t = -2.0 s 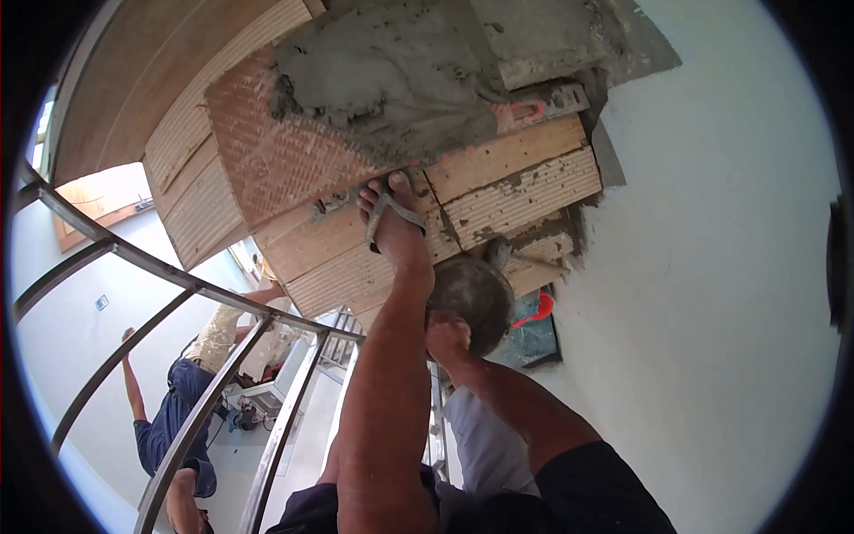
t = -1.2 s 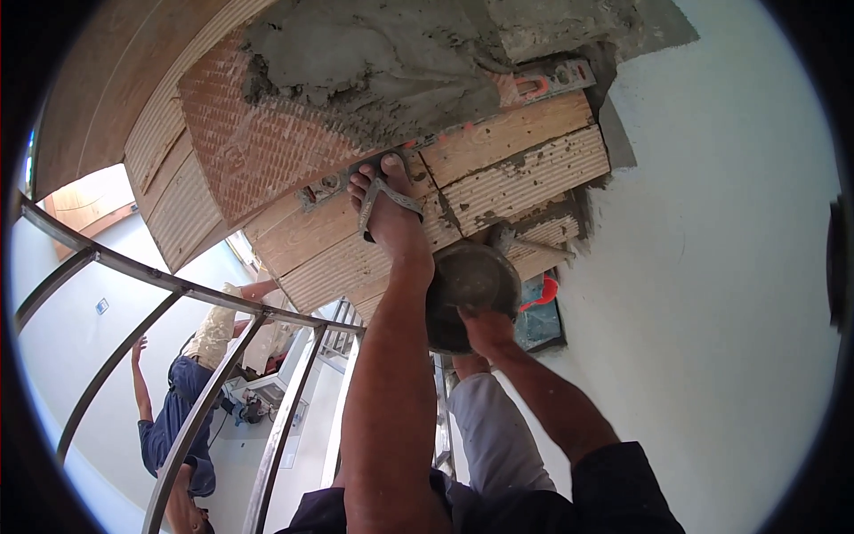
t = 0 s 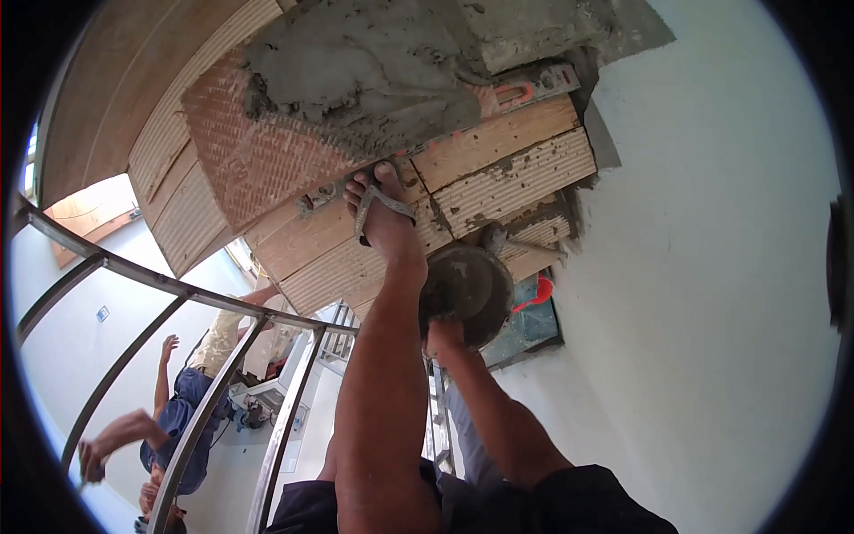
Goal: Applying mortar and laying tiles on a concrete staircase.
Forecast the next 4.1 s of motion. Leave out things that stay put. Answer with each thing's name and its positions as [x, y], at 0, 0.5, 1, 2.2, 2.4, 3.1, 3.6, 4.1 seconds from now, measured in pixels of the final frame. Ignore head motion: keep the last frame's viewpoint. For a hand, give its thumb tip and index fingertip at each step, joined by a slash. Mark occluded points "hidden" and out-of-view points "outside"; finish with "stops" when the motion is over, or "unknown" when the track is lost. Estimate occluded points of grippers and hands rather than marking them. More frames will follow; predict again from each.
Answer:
wooden-handled steel trowel: [440, 316] [465, 324] [476, 283] [455, 279] [449, 272] [463, 292] [461, 317] [487, 291]
right hand: [426, 328]/[429, 325] [465, 355]/[474, 333] [474, 290]/[474, 302] [452, 301]/[455, 293] [449, 297]/[452, 294] [459, 316]/[464, 294] [459, 338]/[467, 321] [492, 293]/[487, 301]

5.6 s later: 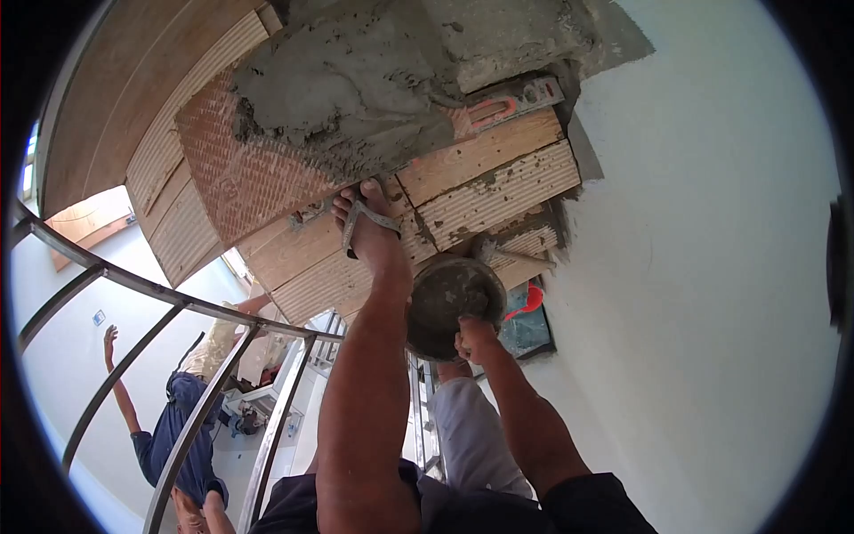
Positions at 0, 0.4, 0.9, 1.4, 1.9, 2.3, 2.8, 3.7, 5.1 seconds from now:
wooden-handled steel trowel: [470, 310] [463, 320] [468, 329] [457, 334] [445, 340] [458, 342] [441, 334] [451, 336] [466, 323]
right hand: [460, 317]/[458, 326] [444, 344]/[464, 328] [468, 366]/[477, 337] [444, 342]/[446, 348] [434, 375]/[440, 357] [454, 347]/[451, 357] [421, 343]/[425, 350] [422, 351]/[428, 355] [450, 349]/[453, 356]

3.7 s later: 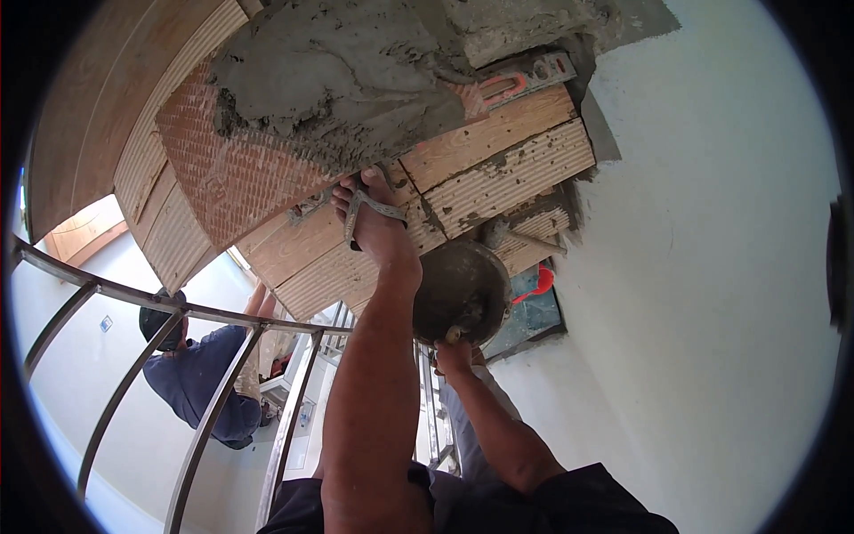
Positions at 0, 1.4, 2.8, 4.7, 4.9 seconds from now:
wooden-handled steel trowel: [462, 324] [478, 312] [502, 322] [492, 318] [506, 331]
mortar-coated ceramic tile: [311, 99] [311, 99] [311, 99] [286, 362] [278, 419]
left hand: [368, 175]/[341, 181] [375, 175]/[351, 181] [369, 268]/[375, 268] [115, 385]/[129, 310] [115, 428]/[126, 351]
right hand: [433, 341]/[439, 344] [462, 340]/[466, 347] [495, 355]/[501, 344] [489, 361]/[492, 353] [507, 374]/[511, 364]

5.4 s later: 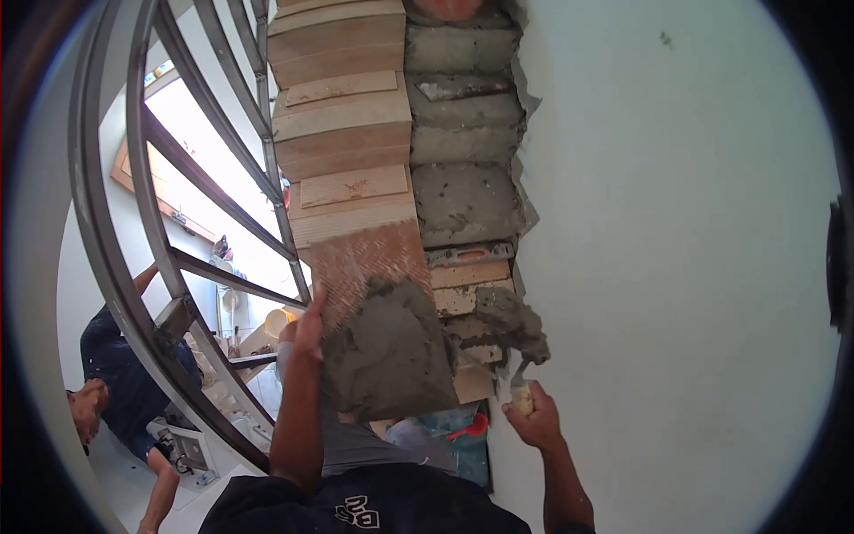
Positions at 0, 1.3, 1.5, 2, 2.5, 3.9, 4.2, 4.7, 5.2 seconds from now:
wooden-handled steel trowel: [518, 340] [494, 195] [508, 173] [520, 121] [474, 158] [506, 220] [511, 235] [518, 239] [530, 246]
mortar-coated ceramic tile: [380, 322] [423, 264] [416, 252] [419, 241] [424, 253] [430, 284] [429, 291] [428, 294] [427, 258]
left hand: [322, 285]/[344, 284] [350, 239]/[386, 232] [343, 229]/[376, 223] [339, 213]/[370, 208] [353, 209]/[389, 211] [367, 261]/[400, 247] [364, 264]/[400, 249] [361, 283]/[405, 265] [355, 264]/[392, 237]
right hand: [503, 408]/[515, 395] [541, 204]/[576, 217] [553, 189]/[585, 204] [557, 159]/[578, 182] [496, 206]/[522, 183] [533, 239]/[540, 227] [519, 259]/[531, 247] [509, 273]/[521, 257] [531, 279]/[544, 270]

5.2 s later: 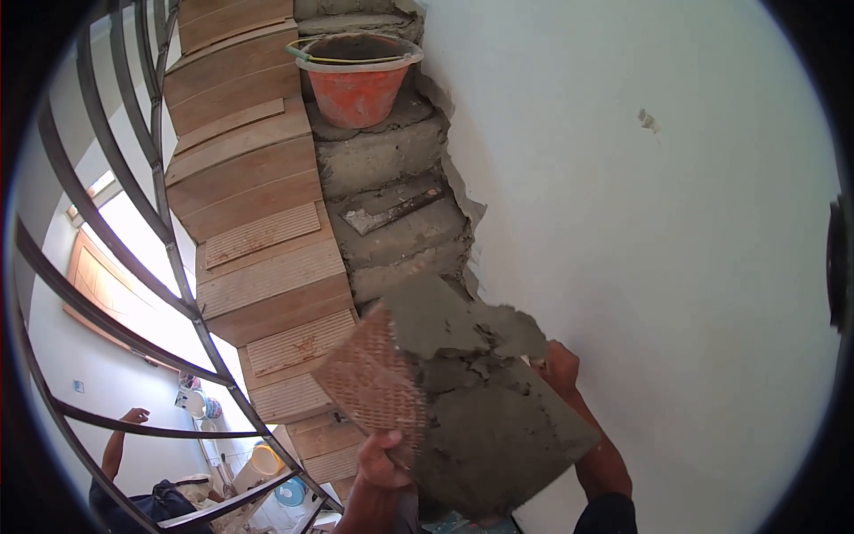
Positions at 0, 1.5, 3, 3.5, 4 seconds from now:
wooden-handled steel trowel: [514, 336] [525, 301] [501, 327] [464, 375] [495, 382]
mortar-coated ceramic tile: [451, 400] [448, 404] [444, 391] [456, 405] [469, 404]
left hand: [386, 438]/[404, 396] [371, 422]/[386, 384] [401, 428]/[415, 388] [423, 436]/[436, 402] [429, 436]/[448, 403]
right hand: [528, 363]/[537, 350] [508, 345]/[517, 331] [556, 345]/[555, 366] [503, 398]/[533, 406] [553, 408]/[571, 397]

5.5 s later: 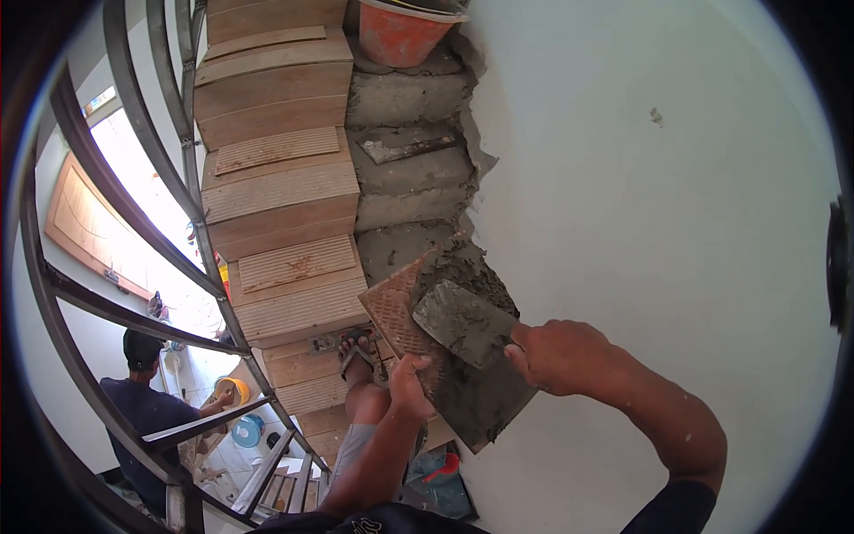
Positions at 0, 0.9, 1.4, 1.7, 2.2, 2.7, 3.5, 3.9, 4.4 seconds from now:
wooden-handled steel trowel: [472, 327] [515, 350] [500, 354] [514, 334] [506, 321] [504, 357] [513, 372] [496, 327] [503, 369]
mortar-coated ceramic tile: [455, 342] [459, 341] [464, 346] [479, 354] [478, 355] [469, 354] stops
left hand: [422, 357]/[435, 338] [426, 359]/[440, 337] [424, 362]/[444, 338] [424, 362]/[447, 343] [437, 369]/[448, 360] [429, 369]/[438, 349] [422, 360]/[444, 334] [429, 373]/[452, 349] [431, 371]/[448, 348]
right hand: [511, 351]/[532, 351] [527, 366]/[522, 390] [537, 385]/[551, 385] [569, 351]/[577, 338] [553, 342]/[570, 336] [545, 381]/[559, 384] [559, 393]/[569, 380] [545, 347]/[555, 337] [538, 394]/[549, 397]

